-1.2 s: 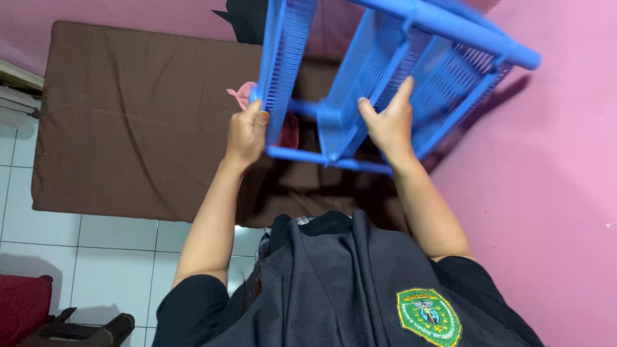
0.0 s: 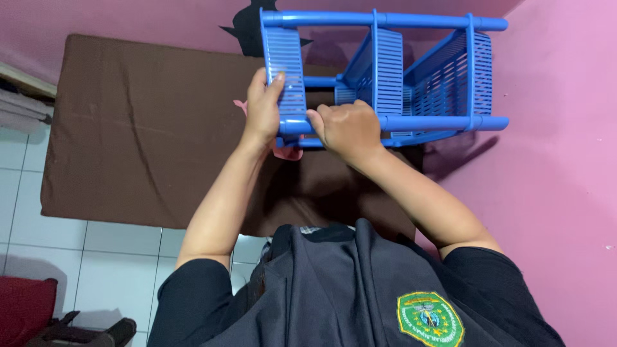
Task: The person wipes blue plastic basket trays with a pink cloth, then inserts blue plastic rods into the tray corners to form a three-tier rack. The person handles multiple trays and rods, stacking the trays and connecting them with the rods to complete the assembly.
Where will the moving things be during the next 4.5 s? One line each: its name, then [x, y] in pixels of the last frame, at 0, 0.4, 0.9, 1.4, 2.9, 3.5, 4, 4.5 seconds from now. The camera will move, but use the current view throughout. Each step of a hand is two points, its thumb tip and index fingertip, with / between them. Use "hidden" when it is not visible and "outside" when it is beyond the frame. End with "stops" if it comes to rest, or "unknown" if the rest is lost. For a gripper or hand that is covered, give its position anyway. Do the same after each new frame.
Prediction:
blue plastic three-tier rack: [376, 79] [373, 102] [359, 118] [343, 97] [379, 78] [374, 51] [384, 70] [390, 55]
left hand: [280, 75]/[287, 74] [277, 98]/[277, 90] [238, 81]/[271, 85] [270, 124]/[279, 106] [279, 65]/[288, 59] [290, 89]/[242, 64] [319, 99]/[311, 75] [330, 87]/[289, 46]
right hand: [306, 114]/[324, 125] [361, 65]/[372, 29] [324, 112]/[320, 83] [328, 156]/[328, 123] [347, 113]/[343, 84] [468, 72]/[497, 52] [449, 97]/[466, 88] [454, 82]/[507, 76]

